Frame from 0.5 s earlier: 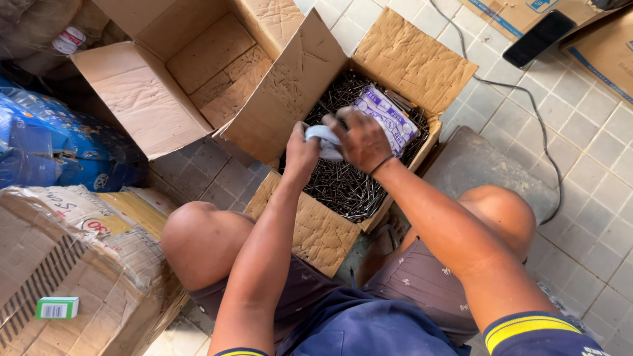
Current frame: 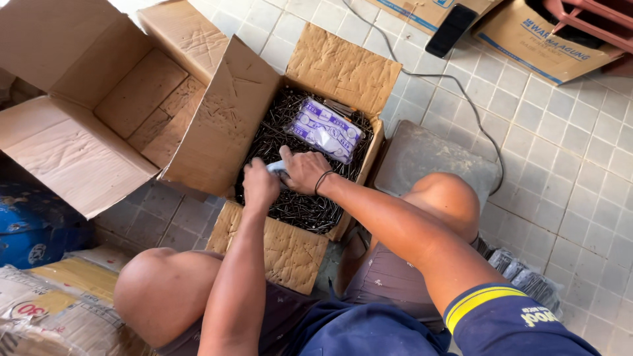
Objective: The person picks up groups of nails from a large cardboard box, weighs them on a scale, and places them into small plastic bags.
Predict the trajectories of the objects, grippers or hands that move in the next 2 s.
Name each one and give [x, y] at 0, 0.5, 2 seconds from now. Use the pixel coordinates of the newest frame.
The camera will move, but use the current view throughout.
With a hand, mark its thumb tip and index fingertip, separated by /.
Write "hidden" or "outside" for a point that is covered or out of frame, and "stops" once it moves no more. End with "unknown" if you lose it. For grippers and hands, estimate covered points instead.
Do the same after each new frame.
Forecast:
small white plastic bag of nails: [278, 170] [282, 172] [251, 160]
left hand: [271, 174]/[260, 168] [282, 182]/[269, 166] [237, 166]/[228, 162]
right hand: [278, 172]/[285, 154] [288, 169]/[287, 164] [273, 202]/[270, 173]

